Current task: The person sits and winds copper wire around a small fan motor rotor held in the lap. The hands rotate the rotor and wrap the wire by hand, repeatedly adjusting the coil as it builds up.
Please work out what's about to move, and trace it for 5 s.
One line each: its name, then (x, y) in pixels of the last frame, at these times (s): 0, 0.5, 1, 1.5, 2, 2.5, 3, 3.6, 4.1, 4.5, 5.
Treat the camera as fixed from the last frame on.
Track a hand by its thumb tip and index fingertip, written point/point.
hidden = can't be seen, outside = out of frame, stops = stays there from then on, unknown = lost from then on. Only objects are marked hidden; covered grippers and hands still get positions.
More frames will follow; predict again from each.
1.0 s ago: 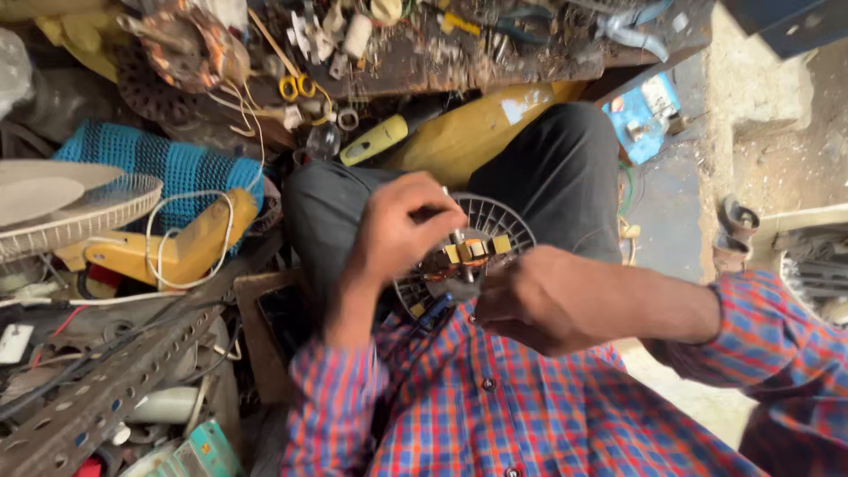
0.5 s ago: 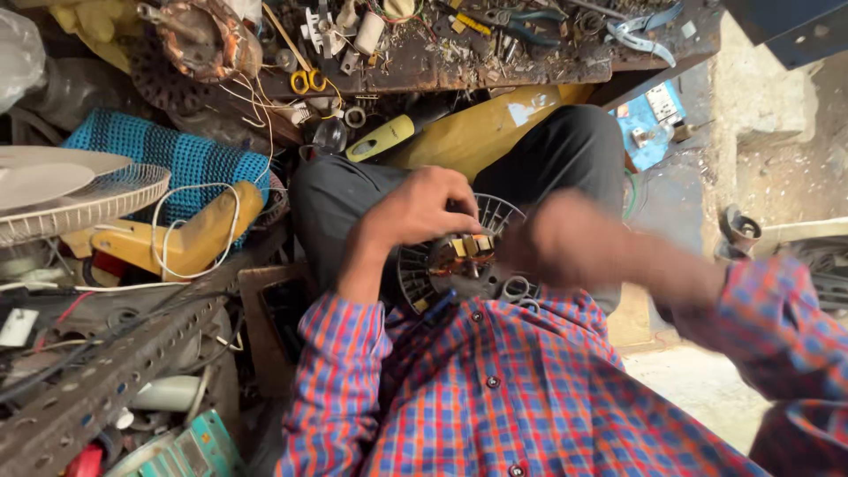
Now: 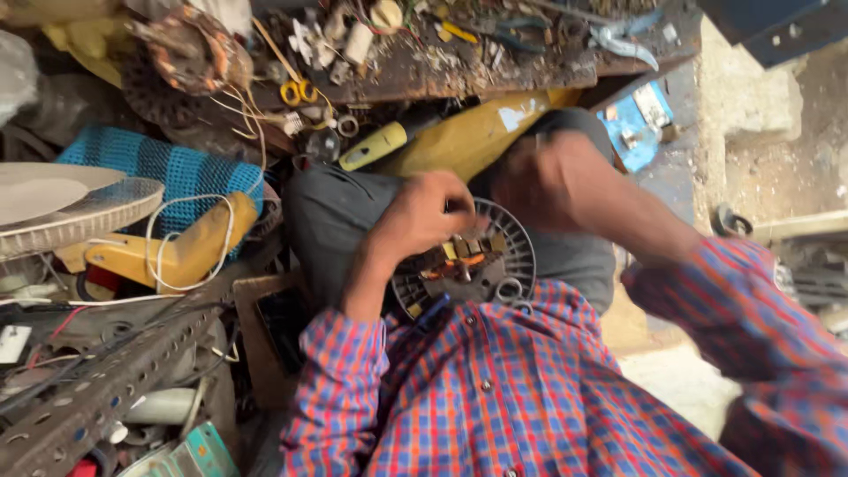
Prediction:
small fan motor rotor with shaft and copper coils: (464, 252) (466, 250) (463, 250) (457, 253) (464, 250) (463, 253) (460, 251) (450, 262) (465, 255) stops
thin copper wire: hidden hidden hidden hidden hidden hidden (514, 227) (594, 208) hidden hidden hidden
left hand: (474, 217)/(465, 209) (463, 222)/(446, 222) (446, 260)/(438, 261) (460, 284)/(459, 279) (456, 255)/(450, 246) (471, 226)/(466, 218) (480, 217)/(467, 210) (447, 285)/(444, 280) (462, 222)/(459, 215) (470, 225)/(453, 223) (444, 264)/(439, 268)
right hand: (506, 224)/(501, 220) (489, 205)/(491, 200) (462, 210)/(465, 203) (470, 254)/(456, 241) (488, 285)/(486, 277) (513, 297)/(502, 291) (506, 244)/(498, 240) (455, 254)/(453, 251) (506, 306)/(511, 298) (493, 205)/(496, 200) (467, 219)/(461, 210)

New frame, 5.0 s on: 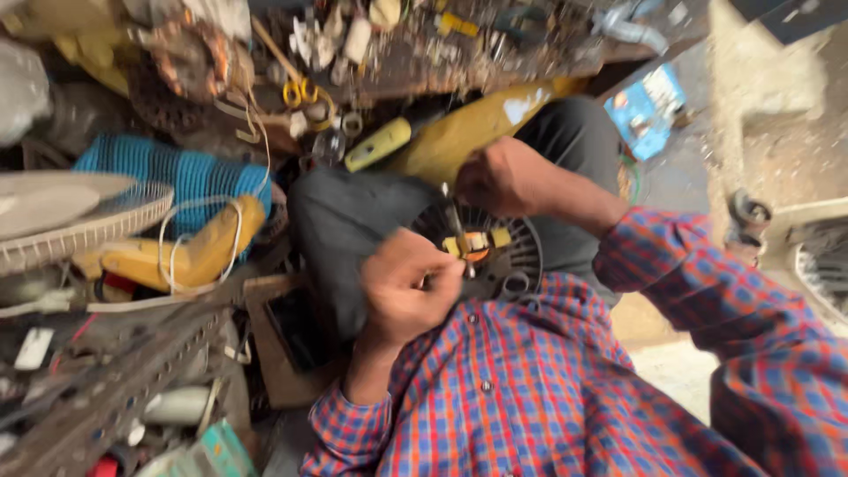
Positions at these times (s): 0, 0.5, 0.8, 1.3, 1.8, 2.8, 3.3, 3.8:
small fan motor rotor with shaft and copper coils: (468, 245) (461, 249) (466, 245) (466, 255) (456, 247) (479, 244) (499, 236) (468, 235)
thin copper wire: hidden hidden (476, 198) (580, 215) (569, 231) (569, 234) (579, 232) (578, 212)
left hand: (449, 259)/(443, 264) (466, 277)/(464, 258) (459, 258)/(439, 214) (456, 248)/(427, 207) (456, 226)/(449, 216) (456, 249)/(444, 226) (462, 243)/(434, 200) (434, 263)/(414, 223)
right hand: (470, 213)/(465, 204) (478, 254)/(462, 246) (489, 164)/(489, 160) (502, 200)/(465, 205) (485, 193)/(456, 210) (501, 206)/(481, 210) (527, 201)/(499, 201) (476, 256)/(476, 228)

